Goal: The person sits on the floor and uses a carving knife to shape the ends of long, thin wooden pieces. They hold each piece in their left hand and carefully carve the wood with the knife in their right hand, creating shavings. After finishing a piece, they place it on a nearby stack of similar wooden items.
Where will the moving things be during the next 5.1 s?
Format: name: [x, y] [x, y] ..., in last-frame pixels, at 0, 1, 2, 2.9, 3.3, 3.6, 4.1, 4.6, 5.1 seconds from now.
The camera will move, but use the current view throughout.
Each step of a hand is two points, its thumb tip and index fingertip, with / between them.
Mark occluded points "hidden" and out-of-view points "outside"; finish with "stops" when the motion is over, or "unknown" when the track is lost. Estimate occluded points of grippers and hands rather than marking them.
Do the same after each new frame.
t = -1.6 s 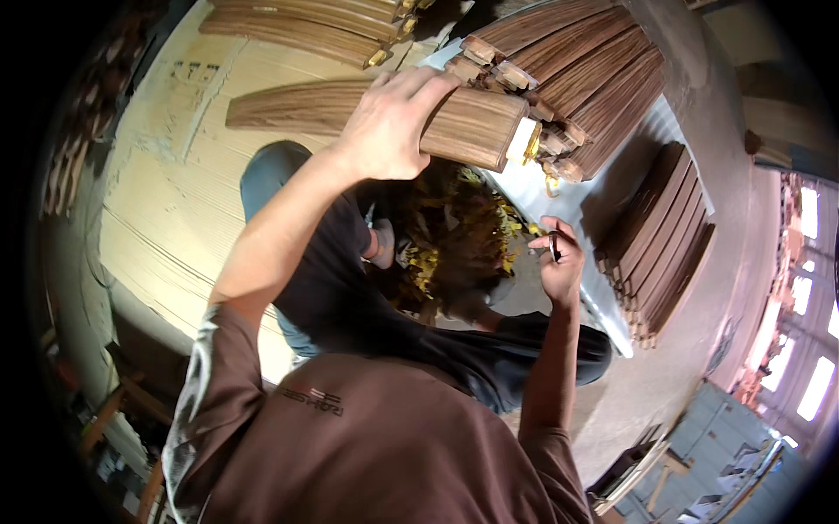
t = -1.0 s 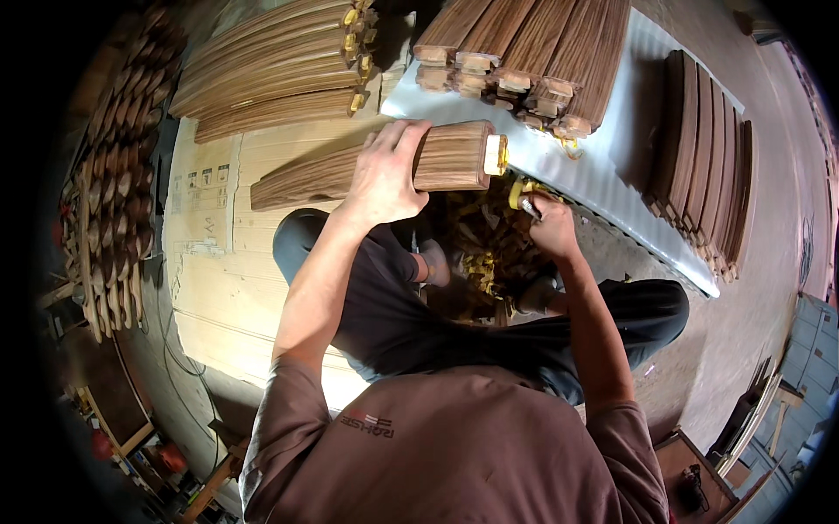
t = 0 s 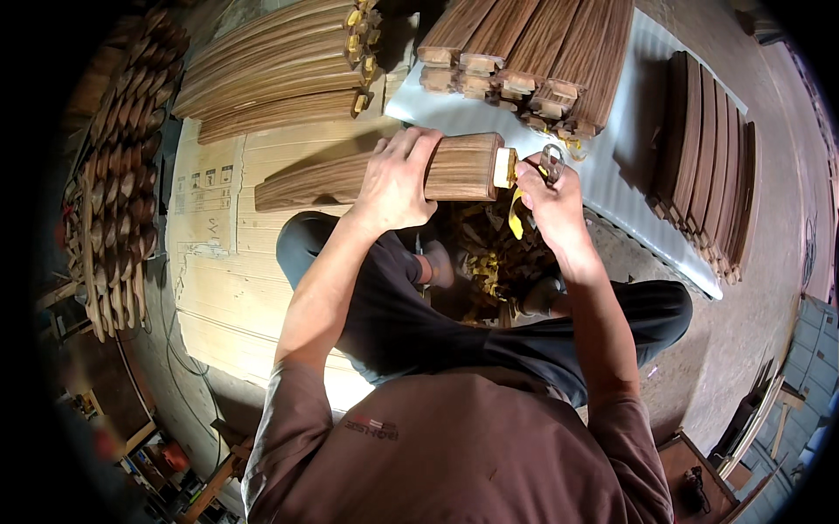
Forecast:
metal utility knife: [549, 168] [549, 212] [536, 171] [521, 164] [534, 159] [544, 187] [544, 179] [541, 185] [533, 194]
left hand: [425, 189]/[438, 133] [423, 186]/[446, 127] [432, 174]/[444, 130] [432, 175]/[443, 132] [427, 172]/[436, 129] [450, 177]/[459, 128] [449, 184]/[462, 138] [441, 190]/[460, 139] [437, 204]/[458, 147]
right hand: [517, 165]/[519, 177] [533, 216]/[533, 209] [523, 171]/[534, 176] [519, 168]/[532, 168] [507, 165]/[517, 159] [514, 168]/[512, 166] [518, 183]/[516, 184] [512, 179]/[509, 186] [501, 194]/[498, 197]

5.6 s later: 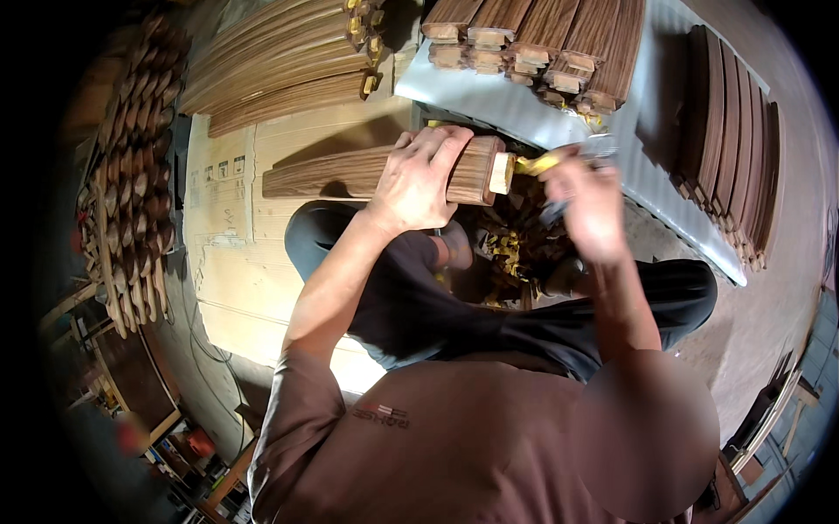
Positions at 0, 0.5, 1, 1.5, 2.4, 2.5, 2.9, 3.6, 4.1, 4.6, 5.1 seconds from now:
curved wooden slat: [383, 173] [372, 172] [353, 172] [335, 171] [252, 109] [279, 106] [295, 126] [654, 110] [642, 81] [639, 41] [630, 25]
metal utility knife: [577, 177] [542, 169] [551, 167] [552, 214] [544, 191] [538, 207] [540, 260] hidden hidden [627, 111] [636, 84]
left hand: [445, 187]/[463, 130] [434, 185]/[450, 129] [441, 187]/[453, 131] [441, 172]/[452, 115] unknown
right hand: [564, 156]/[556, 159] [510, 178]/[509, 154] [515, 164]/[508, 169] [546, 213]/[542, 209] [506, 211]/[527, 157] [507, 230]/[526, 157] [511, 263]/[529, 213] [566, 238]/[601, 192] [585, 174]/[605, 148] [600, 116]/[621, 93] [625, 93]/[634, 89]

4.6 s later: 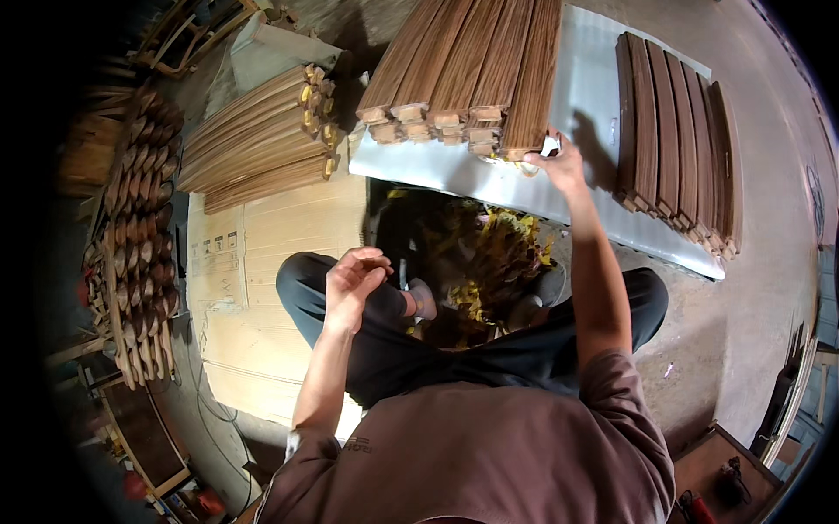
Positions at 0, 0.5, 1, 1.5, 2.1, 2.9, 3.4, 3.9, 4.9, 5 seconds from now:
curved wooden slat: [266, 187] [266, 187] [266, 187] [266, 184] [278, 208] [300, 265] [293, 274] [285, 268] stops
metal utility knife: [549, 145] [555, 116] hidden hidden hidden [456, 223] [490, 257] [477, 229] [458, 254] [456, 255]
yellow tape strip: hidden hidden hidden hidden hidden [414, 214] [464, 213] [459, 225] [428, 240] [426, 240]
left hand: [382, 273]/[380, 255] [296, 283]/[292, 278] [314, 215]/[309, 203] [315, 189]/[321, 161] [312, 225]/[317, 193] [385, 249]/[374, 199] [425, 251]/[432, 200] [416, 246]/[421, 235] [385, 254]/[398, 242] [385, 253]/[399, 240]
right hand: [523, 157]/[543, 129] [544, 129]/[556, 121] [532, 219]/[541, 215] [524, 227]/[529, 228] [515, 262]/[515, 259] [422, 228]/[428, 215] [470, 209]/[472, 213] [461, 236]/[464, 231] [440, 242]/[438, 236] [439, 242]/[436, 236]

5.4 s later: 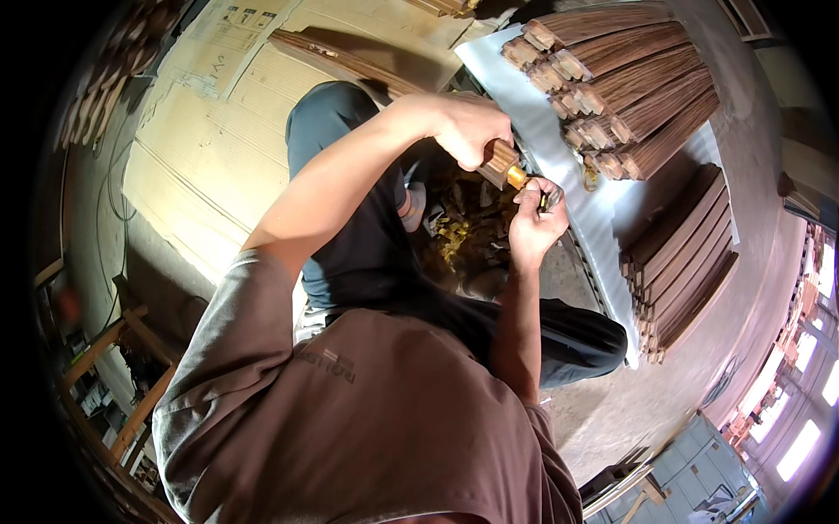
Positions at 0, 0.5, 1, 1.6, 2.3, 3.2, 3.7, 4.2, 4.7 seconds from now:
curved wooden slat: [393, 89] [391, 93] [389, 90] [385, 93] [404, 107] [407, 93] [408, 94] [408, 96] [413, 90]
metal utility knife: [548, 199] [544, 217] [550, 209] [558, 200] [555, 186] [548, 194] [552, 175] [527, 206] [484, 217]
yellow tape strip: [516, 177] [514, 189] [517, 186] [520, 188] [508, 184] [527, 155] [524, 160] [521, 162] [522, 153]
left hand: [466, 158]/[491, 158] [474, 172]/[477, 167] [475, 168]/[481, 164] [471, 172]/[479, 166] [458, 166]/[508, 141] [477, 140]/[519, 113] [477, 146]/[519, 118] [469, 147]/[517, 120] [476, 140]/[521, 108]
right hand: [531, 184]/[530, 183] [525, 201]/[524, 192] [531, 192]/[531, 187] [531, 184]/[528, 180] [535, 169]/[531, 169] [543, 175]/[534, 175] [533, 164]/[530, 170] [536, 167]/[527, 168] [506, 169]/[503, 170]

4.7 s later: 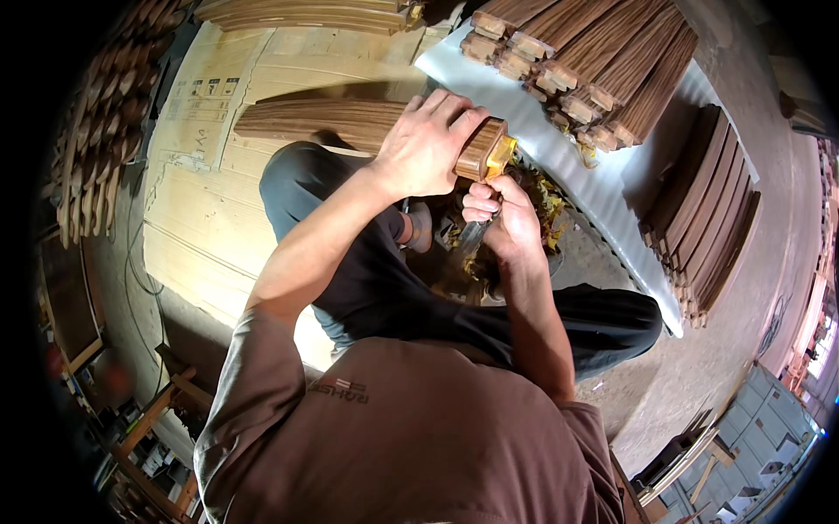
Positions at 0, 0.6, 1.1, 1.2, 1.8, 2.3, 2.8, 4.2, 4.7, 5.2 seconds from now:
curved wooden slat: [371, 126] [366, 119] [372, 126] [373, 126] [359, 109] [194, 42] [276, 34] [443, 168] [440, 168] [441, 160]
metal utility knife: [477, 231] [527, 189] [552, 186] [565, 174] hidden hidden hidden [618, 250] [613, 250] [590, 259]
yellow tape strip: [499, 156] [508, 153] [535, 140] [544, 134] hidden hidden hidden hidden hidden hidden
left hand: [449, 156]/[482, 111] [456, 149]/[488, 105] [459, 157]/[492, 117] [459, 162]/[493, 121] [435, 127]/[485, 99] unknown
right hand: [487, 177]/[484, 178] [499, 172]/[505, 166] [560, 134]/[553, 132] [567, 126]/[565, 125] [527, 208]/[542, 207] [521, 206]/[525, 190] [527, 209]/[535, 209] [640, 253]/[636, 246] [634, 256]/[623, 241] [569, 246]/[583, 222]

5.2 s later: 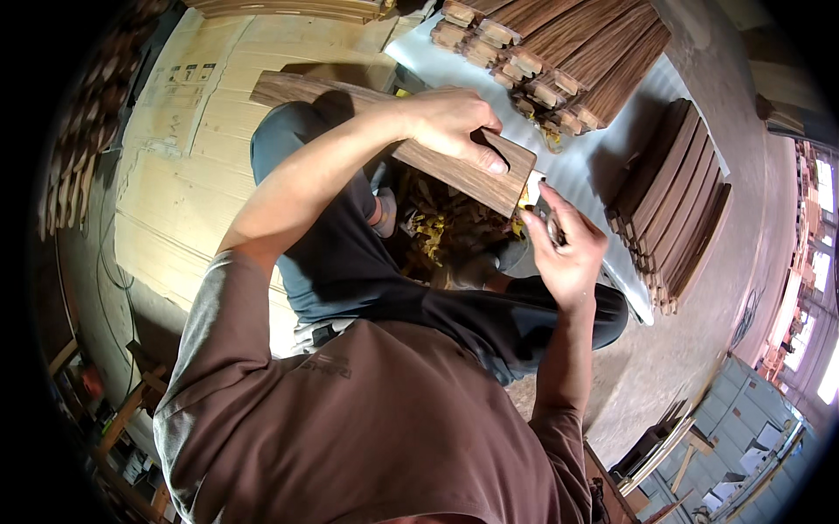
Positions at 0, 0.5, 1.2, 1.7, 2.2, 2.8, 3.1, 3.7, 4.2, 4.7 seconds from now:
curved wooden slat: [404, 134] [401, 132] [295, 8] [372, 110] [356, 117] [362, 129] [362, 127] [366, 132] [358, 124] [358, 123]
metal utility knife: [552, 228] [545, 241] [521, 181] [515, 188] [493, 212] [390, 97] [359, 111] [356, 111] [364, 122] [398, 119]
right hand: [530, 215]/[544, 191] [536, 229]/[534, 224] [501, 171]/[517, 151] [485, 186]/[496, 183] [494, 176]/[480, 200] [393, 83]/[393, 83] [356, 106]/[354, 105] [335, 88]/[350, 105] [356, 126]/[364, 116] [377, 142]/[397, 93]

